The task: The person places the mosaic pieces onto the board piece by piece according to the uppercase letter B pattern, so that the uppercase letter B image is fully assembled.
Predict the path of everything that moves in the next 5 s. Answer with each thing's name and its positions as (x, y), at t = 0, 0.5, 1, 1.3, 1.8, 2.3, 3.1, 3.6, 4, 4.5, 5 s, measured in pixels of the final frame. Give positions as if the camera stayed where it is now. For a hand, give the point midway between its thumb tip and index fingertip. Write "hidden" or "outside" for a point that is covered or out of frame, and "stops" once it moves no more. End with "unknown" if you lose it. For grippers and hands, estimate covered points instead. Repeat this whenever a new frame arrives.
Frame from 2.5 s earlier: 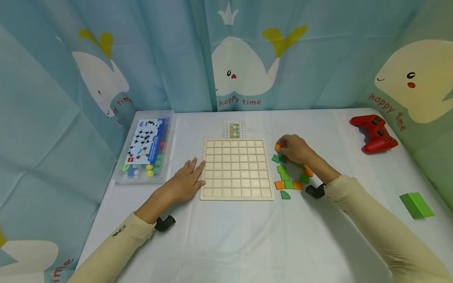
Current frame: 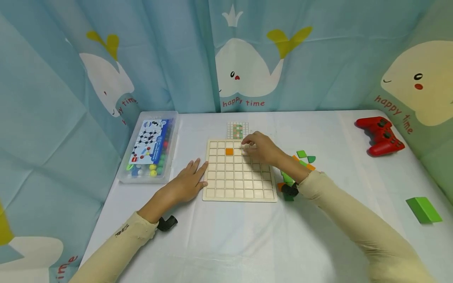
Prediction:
light green square tile: (302, 154) (302, 154) (302, 153) (301, 152) (289, 148) (255, 147) (237, 152) stops
right hand: (253, 147) (306, 146) (309, 154) (309, 153) (297, 148) (265, 148) (247, 154) (260, 149) (301, 149) (320, 158) (317, 155)

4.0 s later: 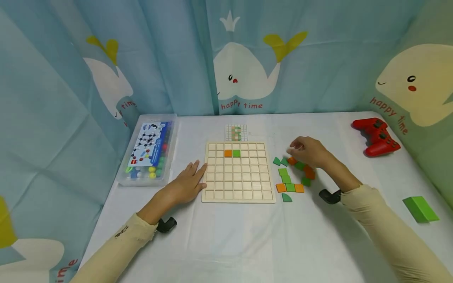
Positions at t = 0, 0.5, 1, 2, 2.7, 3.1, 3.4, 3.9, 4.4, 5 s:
dark green quarter-circle tile: (308, 159) (308, 159) (305, 155) (258, 149) (244, 153) stops
right hand: (298, 150) (317, 159) (314, 156) (268, 150) (252, 154) (253, 156) (261, 150) (294, 151) (307, 165) (306, 160)

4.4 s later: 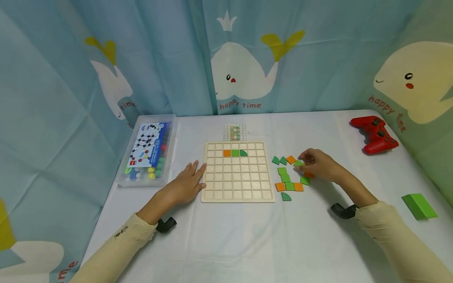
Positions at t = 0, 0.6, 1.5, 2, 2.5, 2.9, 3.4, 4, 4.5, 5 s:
light green square tile: (299, 164) (297, 158) (260, 151) (230, 158) (226, 161) stops
orange square tile: (291, 160) (291, 160) (291, 160) (291, 160) (291, 160) (291, 160) (291, 160) (287, 155) (284, 154) (258, 157)
right hand: (306, 164) (305, 158) (270, 151) (239, 158) (236, 163) (247, 157) (290, 150) (294, 155) (293, 154) (267, 156)

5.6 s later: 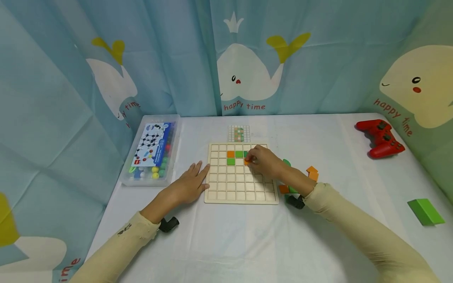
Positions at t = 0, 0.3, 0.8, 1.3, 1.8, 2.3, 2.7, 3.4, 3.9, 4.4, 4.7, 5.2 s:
orange square tile: (312, 170) (312, 170) (312, 170) (312, 170) (310, 166) (306, 161) (306, 161) (270, 158) (235, 167) (230, 170) stops
right hand: (257, 164) (258, 164) (295, 154) (318, 165) (316, 166) (313, 160) (313, 161) (279, 158) (244, 169) (239, 172) (241, 171) (288, 161)

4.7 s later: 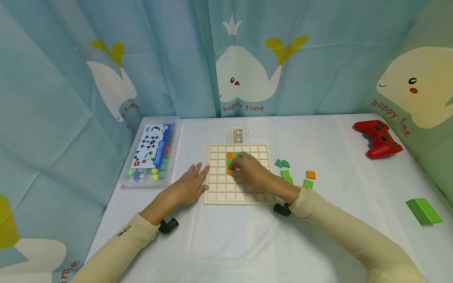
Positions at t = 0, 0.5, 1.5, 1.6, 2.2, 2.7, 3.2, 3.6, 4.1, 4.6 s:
light green square tile: (308, 183) (308, 183) (308, 184) (307, 183) (283, 166) (248, 170) (239, 170) stops
right hand: (241, 172) (287, 162) (316, 185) (316, 185) (292, 168) (257, 170) (249, 174) (250, 172) (287, 160) (292, 163)

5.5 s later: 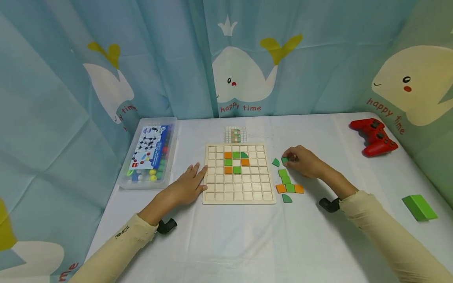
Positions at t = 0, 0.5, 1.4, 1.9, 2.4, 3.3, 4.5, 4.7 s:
dark green quarter-circle tile: (285, 160) (283, 158) (246, 168) stops
light green square tile: (282, 173) (282, 173) (282, 173) (282, 173) (282, 173) (282, 173) (286, 163) (286, 163)
right hand: (293, 161) (291, 160) (255, 170) (255, 173) (256, 171) (311, 165) (294, 165) (295, 164)

